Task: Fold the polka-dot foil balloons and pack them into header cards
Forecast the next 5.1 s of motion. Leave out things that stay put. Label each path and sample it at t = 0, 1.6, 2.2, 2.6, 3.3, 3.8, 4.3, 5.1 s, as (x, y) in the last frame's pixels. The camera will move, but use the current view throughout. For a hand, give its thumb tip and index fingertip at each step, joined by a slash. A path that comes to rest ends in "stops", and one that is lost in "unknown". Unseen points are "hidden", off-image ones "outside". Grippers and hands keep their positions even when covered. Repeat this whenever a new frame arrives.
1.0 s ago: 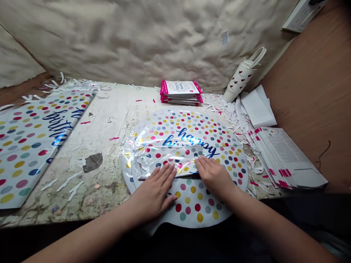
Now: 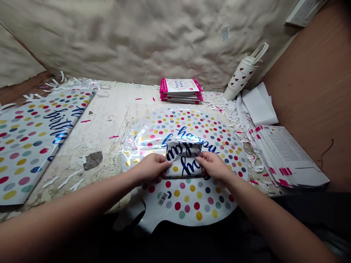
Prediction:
polka-dot foil birthday balloon: (183, 159) (192, 204) (225, 157) (224, 168) (220, 170) hidden hidden hidden
white and pink header card: (293, 155) (192, 162) (191, 183) (190, 184) (190, 186) (200, 176) (211, 184) (196, 190)
left hand: (173, 166)/(167, 174) (179, 196)/(180, 190) (202, 170)/(201, 169) (208, 170)/(208, 168) (209, 174)/(207, 172) (208, 162)/(208, 161) (194, 165)/(195, 161) (188, 179)/(185, 203)
right hand: (199, 159)/(195, 160) (193, 185)/(181, 175) (230, 159)/(228, 157) (225, 170)/(221, 166) (217, 156)/(217, 156) (222, 162)/(220, 151) (215, 151)/(212, 145) (194, 169)/(188, 171)

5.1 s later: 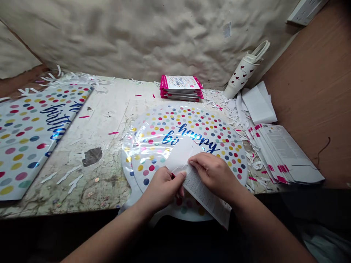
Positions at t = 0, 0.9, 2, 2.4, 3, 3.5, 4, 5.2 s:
white and pink header card: (197, 183) (195, 162) (175, 147) (174, 150) (183, 153) (216, 147) (183, 79) (179, 83)
left hand: (189, 173)/(186, 197) (184, 168)/(187, 168) (167, 167)/(164, 165) (171, 167)/(171, 174) (168, 166)/(170, 177) (188, 155)/(196, 117) (180, 86)/(185, 83) (154, 76)/(163, 83)
right hand: (194, 164)/(188, 166) (227, 177)/(228, 148) (187, 177)/(174, 168) (180, 179)/(175, 171) (178, 175)/(168, 172) (229, 148)/(225, 135) (241, 145)/(238, 137) unknown

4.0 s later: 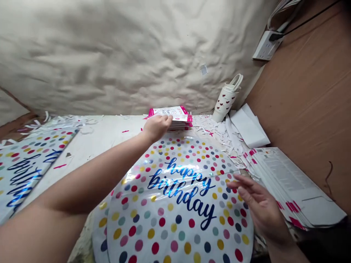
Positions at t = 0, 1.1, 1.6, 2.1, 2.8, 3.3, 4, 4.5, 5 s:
white and pink header card: (170, 113) (169, 114) (173, 113) (178, 116) (182, 113) stops
stack of pink-edged balloon packs: (174, 122) (169, 121) (173, 120) (179, 121) stops
polka-dot foil birthday balloon: (178, 194) (178, 194) (178, 194) (178, 194) (178, 194) (178, 194) (178, 194) (184, 182) (184, 183)
left hand: (166, 124)/(172, 118) (142, 113)/(153, 117) (148, 112)/(159, 117) (163, 110)/(158, 107) (176, 124)/(179, 121) (164, 112)/(165, 108) (171, 190)/(180, 174) outside outside

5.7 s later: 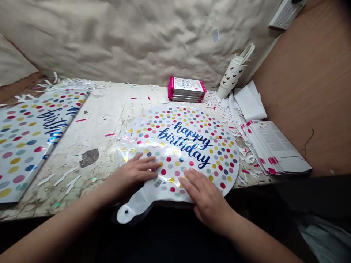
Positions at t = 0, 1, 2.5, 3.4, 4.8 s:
polka-dot foil birthday balloon: (182, 148) (179, 131) (169, 135) (214, 107) (178, 160)
left hand: (148, 177)/(160, 170) (160, 145)/(159, 133) (175, 164)/(175, 159) (162, 179)/(167, 156) (188, 143)/(188, 130)
right hand: (201, 193)/(186, 179) (218, 119)/(226, 119) (147, 154)/(131, 137) (225, 111)/(219, 108) (209, 156)/(197, 149)

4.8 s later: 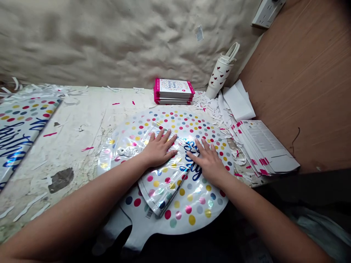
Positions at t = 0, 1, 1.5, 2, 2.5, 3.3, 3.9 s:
polka-dot foil birthday balloon: (169, 168) (165, 166) (162, 167) (162, 166) (162, 166) (164, 169) (156, 158)
left hand: (177, 151)/(177, 136) (188, 157)/(192, 144) (184, 156)/(189, 143) (184, 154)/(187, 141) (183, 151)/(187, 140) (188, 162)/(192, 149) (145, 171)/(155, 155)
right hand: (201, 164)/(187, 158) (179, 183)/(173, 179) (184, 181)/(181, 159) (176, 191)/(176, 160) (187, 156)/(182, 152) (190, 191)/(183, 191) (186, 149)/(188, 156)

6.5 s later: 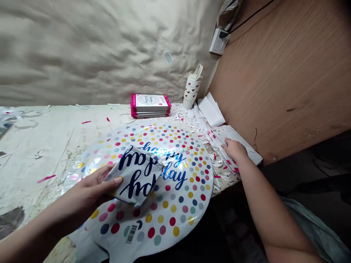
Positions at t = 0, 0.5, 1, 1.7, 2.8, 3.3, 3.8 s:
polka-dot foil birthday balloon: (137, 175) (145, 238) (180, 163) (175, 174) hidden hidden hidden
white and pink header card: (240, 145) (136, 183) (135, 196) (134, 216) (147, 210) (147, 216) (150, 215)
left hand: (125, 176)/(129, 169) (122, 227)/(136, 218) unknown
right hand: (223, 143)/(227, 137) (150, 215)/(143, 205) (184, 164)/(184, 161) (176, 172)/(176, 170) (160, 167)/(157, 166) (152, 188)/(147, 193) (158, 191)/(151, 192)

